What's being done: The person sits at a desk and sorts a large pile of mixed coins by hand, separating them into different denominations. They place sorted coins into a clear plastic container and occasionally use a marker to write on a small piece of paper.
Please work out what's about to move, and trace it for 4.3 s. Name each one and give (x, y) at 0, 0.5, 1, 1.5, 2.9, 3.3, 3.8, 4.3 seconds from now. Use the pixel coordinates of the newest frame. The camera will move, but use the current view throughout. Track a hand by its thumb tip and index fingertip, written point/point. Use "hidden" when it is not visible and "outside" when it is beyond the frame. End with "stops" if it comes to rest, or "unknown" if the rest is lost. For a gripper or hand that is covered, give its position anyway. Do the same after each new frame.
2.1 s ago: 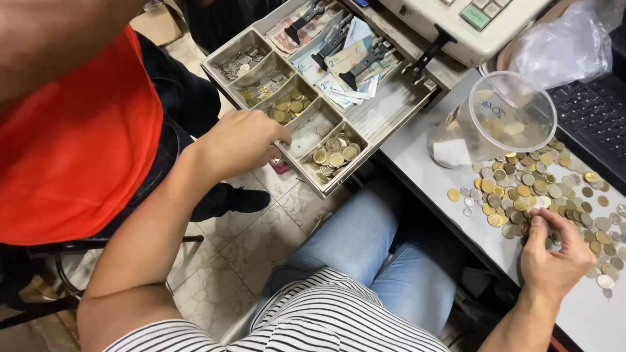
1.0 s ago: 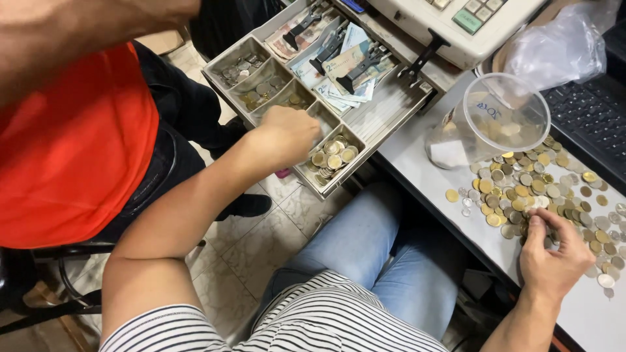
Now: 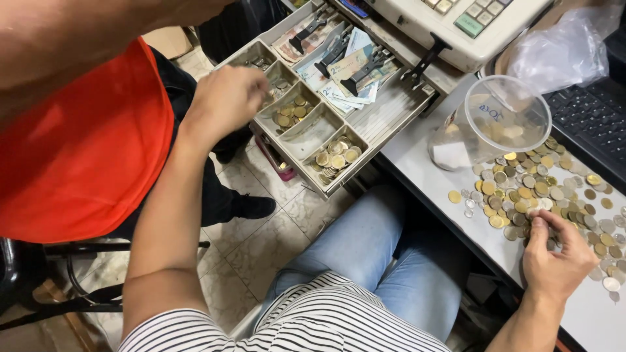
left hand: (251, 91)/(267, 96) (202, 62)/(254, 54) (296, 68)/(303, 75) (336, 112)/(340, 106) (330, 162)/(325, 159) (334, 155)/(324, 156) (318, 124)/(316, 119) (453, 243)/(456, 235)

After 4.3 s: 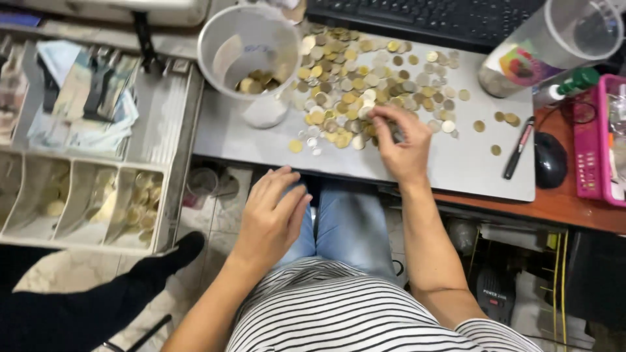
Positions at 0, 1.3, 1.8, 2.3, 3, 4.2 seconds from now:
left hand: (310, 196)/(306, 188) (338, 167)/(330, 151) (337, 142)/(331, 131) (350, 149)/(329, 115) (347, 150)/(330, 121) (342, 148)/(328, 120)
right hand: (372, 117)/(370, 111) (414, 100)/(413, 96) (381, 49)/(373, 37) (350, 100)/(336, 77) (323, 49)/(304, 38) (356, 86)/(358, 78)

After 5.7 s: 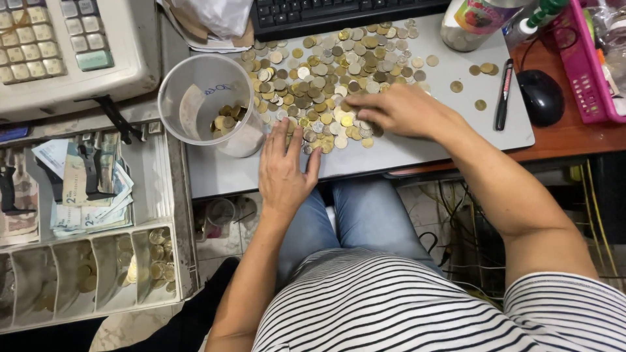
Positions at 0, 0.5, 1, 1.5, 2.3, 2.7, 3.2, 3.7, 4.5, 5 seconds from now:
left hand: (319, 149)/(300, 128) (318, 149)/(301, 128) (317, 147)/(300, 129) (276, 185)/(291, 182) (115, 232)/(114, 253) (210, 197)/(162, 179) (249, 143)/(168, 144) (285, 184)/(244, 185) (358, 180)/(378, 187) (358, 179)/(379, 186)
right hand: (360, 114)/(344, 101) (353, 93)/(340, 85) (352, 114)/(340, 104) (303, 186)/(278, 178) (394, 123)/(381, 113) (395, 122)/(382, 116) (437, 116)/(431, 106) (384, 152)/(385, 134) (368, 201)/(370, 169) (366, 222)/(365, 169)

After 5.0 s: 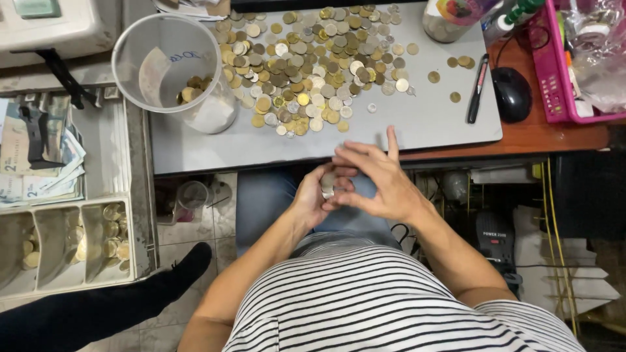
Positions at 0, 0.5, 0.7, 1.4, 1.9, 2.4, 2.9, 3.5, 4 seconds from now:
handful of silver coins: (328, 189) (324, 190) (317, 192) (321, 188) (310, 186) (310, 188) (307, 187) (320, 189) (315, 188)
left hand: (332, 162)/(353, 171) (329, 162)/(347, 174) (325, 165)/(341, 175) (326, 164)/(345, 171) (314, 162)/(333, 166) (312, 163)/(328, 167) (309, 164)/(329, 166) (323, 165)/(341, 169) (319, 166)/(336, 169)
right hand: (335, 202)/(338, 149) (325, 186)/(327, 135) (337, 159)/(341, 122) (321, 195)/(321, 150) (319, 157)/(329, 109) (309, 198)/(306, 150) (316, 177)/(328, 119) (337, 180)/(346, 134) (306, 153)/(309, 98)

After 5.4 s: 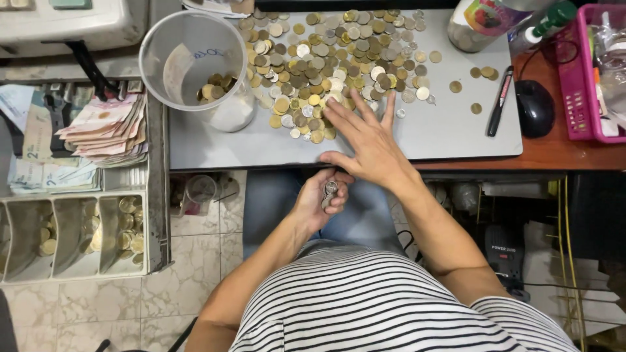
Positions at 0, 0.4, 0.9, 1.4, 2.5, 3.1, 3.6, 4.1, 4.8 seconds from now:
handful of silver coins: (330, 192) (333, 192) (334, 190) (332, 190) (344, 191) (347, 190) (349, 191) (341, 188) (340, 188)
left hand: (334, 169)/(350, 178) (340, 169)/(357, 176) (338, 166)/(352, 175) (338, 170)/(354, 178) (352, 168)/(368, 178) (353, 168)/(370, 178) (352, 168)/(372, 176) (344, 168)/(363, 174) (343, 168)/(359, 173)
right hand: (318, 159)/(323, 111) (340, 194)/(334, 157) (346, 202)/(342, 167) (365, 134)/(382, 91) (380, 134)/(408, 89) (409, 138)/(429, 102) (376, 177)/(382, 143) (382, 129)/(401, 88) (357, 171)/(361, 125)

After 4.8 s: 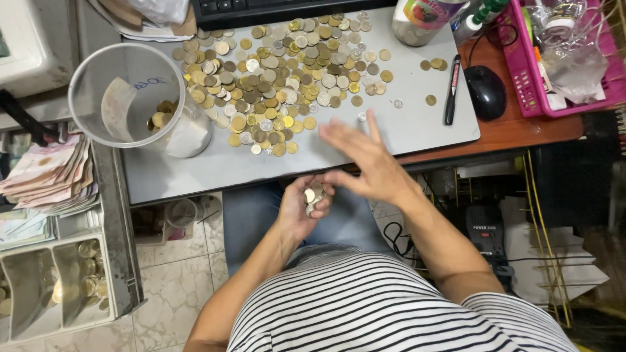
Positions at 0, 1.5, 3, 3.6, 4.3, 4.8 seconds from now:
right hand: (321, 180)/(318, 134) (311, 154)/(317, 98) (322, 136)/(333, 96) (324, 139)/(333, 99) (328, 165)/(324, 140) (365, 133)/(369, 107)

